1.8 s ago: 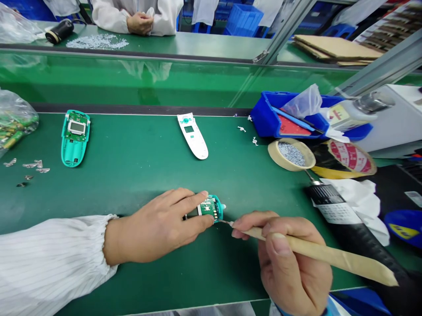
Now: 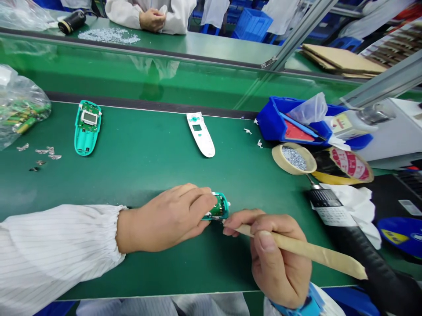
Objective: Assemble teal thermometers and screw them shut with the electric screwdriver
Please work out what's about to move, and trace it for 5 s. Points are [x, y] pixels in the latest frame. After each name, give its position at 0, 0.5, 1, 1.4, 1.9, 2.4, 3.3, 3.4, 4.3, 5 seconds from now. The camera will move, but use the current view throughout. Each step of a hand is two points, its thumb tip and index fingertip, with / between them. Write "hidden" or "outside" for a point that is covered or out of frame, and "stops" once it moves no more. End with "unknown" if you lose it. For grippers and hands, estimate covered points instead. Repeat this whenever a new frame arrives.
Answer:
beige-handled pick tool: [297, 247] [293, 242] [310, 238] [302, 238] [329, 243] [301, 211] [299, 213] [311, 214] [296, 211] [286, 208]
left hand: [207, 220]/[214, 207] [208, 220]/[217, 205] [208, 223]/[214, 211] [209, 222]/[214, 210] [209, 224]/[219, 204] [209, 226]/[217, 200] [212, 228]/[217, 202] [212, 229]/[217, 201] [213, 228]/[218, 199] [213, 227]/[215, 198]
right hand: [261, 234]/[254, 235] [252, 226]/[246, 229] [287, 221]/[278, 228] [273, 222]/[263, 227] [287, 221]/[276, 226] [272, 198]/[260, 201] [273, 202]/[257, 200] [284, 203]/[266, 199] [266, 200]/[253, 201] [252, 195]/[240, 200]

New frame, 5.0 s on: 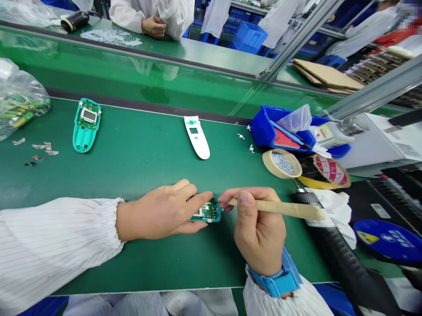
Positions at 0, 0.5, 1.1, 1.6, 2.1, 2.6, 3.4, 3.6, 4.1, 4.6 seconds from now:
beige-handled pick tool: [272, 206] [294, 214] [269, 213] [268, 213] [268, 213] [268, 215] [269, 215] [270, 216] [262, 212] [285, 215]
right hand: [242, 194]/[231, 198] [275, 201]/[259, 204] [246, 204]/[234, 204] [242, 203]/[231, 203] [241, 202]/[232, 202] [241, 203]/[232, 205] [240, 201]/[231, 201] [237, 202]/[229, 204] [230, 201]/[222, 201] [261, 201]/[249, 204]

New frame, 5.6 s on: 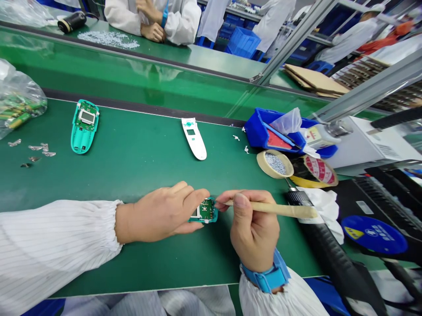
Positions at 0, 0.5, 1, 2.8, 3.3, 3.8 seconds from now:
teal thermometer body with circuit board: [200, 212] [197, 210] [194, 222] outside outside [331, 264]
white thermometer front cover: [194, 139] [194, 139] [194, 139] outside outside hidden
beige-handled pick tool: [266, 207] [290, 200] hidden [245, 188] stops
left hand: [201, 224]/[205, 200] [199, 224]/[205, 192] [194, 247]/[188, 222] outside outside [354, 237]/[340, 263]
right hand: [237, 196]/[232, 200] [258, 189]/[246, 193] [207, 151]/[216, 134] outside unknown

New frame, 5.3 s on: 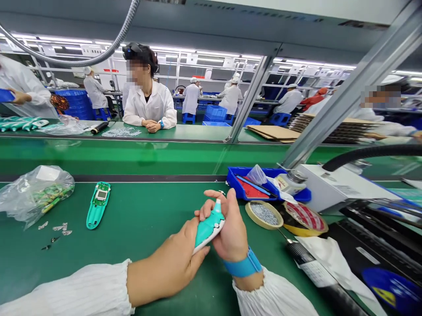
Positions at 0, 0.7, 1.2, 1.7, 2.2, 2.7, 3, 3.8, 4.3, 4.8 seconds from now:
teal thermometer body with circuit board: [206, 229] [198, 237] [192, 235] [194, 238] [195, 240] [195, 241] [195, 242] [194, 242] [185, 214] [191, 217]
white thermometer front cover: [211, 237] [195, 236] [188, 235] [189, 239] [191, 241] [191, 242] [191, 242] [191, 243] [192, 216] [196, 219]
left hand: [208, 249]/[209, 219] [214, 239]/[206, 234] [204, 223]/[204, 246] [203, 237]/[202, 258] [203, 240]/[206, 254] [204, 242]/[204, 255] [203, 243]/[204, 255] [205, 244]/[207, 252] [204, 229]/[198, 214] [195, 234]/[198, 206]
right hand: [235, 186]/[210, 193] [219, 187]/[200, 187] [209, 193]/[191, 191] [206, 204]/[187, 195] [206, 207]/[189, 197] [206, 207]/[187, 196] [206, 207]/[188, 194] [208, 210]/[188, 194] [198, 204]/[186, 197] [192, 210]/[189, 198]

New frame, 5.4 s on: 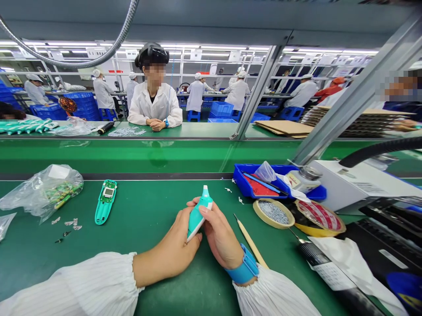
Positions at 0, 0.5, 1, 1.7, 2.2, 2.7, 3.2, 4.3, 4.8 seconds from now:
teal thermometer body with circuit board: [197, 217] [186, 223] [198, 250] [216, 247] [213, 246] [203, 234] [198, 225] stops
white thermometer front cover: [200, 224] [191, 226] [197, 245] [207, 273] hidden hidden hidden hidden hidden
black electric screwdriver: [344, 285] [344, 285] [344, 285] hidden [355, 197] [401, 260] [331, 259] [341, 268] [338, 275]
left hand: [201, 236]/[203, 209] [210, 230]/[201, 225] [215, 260]/[205, 239] [236, 256]/[230, 237] [235, 256]/[229, 244] [226, 240]/[219, 233] [220, 233]/[213, 225] [227, 238]/[216, 226] [223, 235]/[216, 227]
right hand: [200, 205]/[195, 202] [227, 229]/[227, 212] outside/[364, 303] outside [323, 180]/[337, 179] outside [387, 252]/[360, 231] outside/[372, 240] outside/[387, 253]

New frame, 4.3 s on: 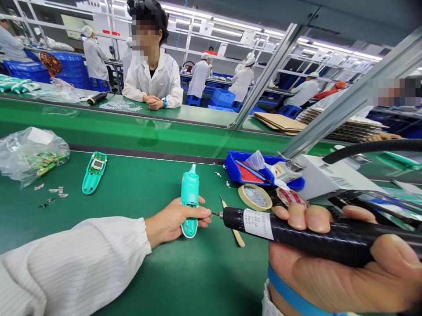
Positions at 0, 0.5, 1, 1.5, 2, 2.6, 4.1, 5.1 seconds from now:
teal thermometer body with circuit board: [190, 202] [189, 202] [189, 203] [188, 203] [190, 206] [192, 207] [174, 188] [181, 197]
black electric screwdriver: [316, 235] hidden [312, 248] hidden hidden hidden hidden [282, 239]
left hand: [214, 211]/[205, 201] [210, 209]/[204, 202] [210, 210]/[204, 201] [208, 209]/[203, 201] [204, 196]/[205, 205] [197, 188]/[206, 210] [191, 190]/[186, 190] [195, 212]/[193, 201]
right hand: [393, 239]/[351, 213] [413, 256]/[363, 223] outside/[375, 226] [406, 281]/[363, 232] [401, 281]/[366, 234] [321, 245]/[303, 217] [328, 240]/[322, 216] [313, 226]/[300, 208]

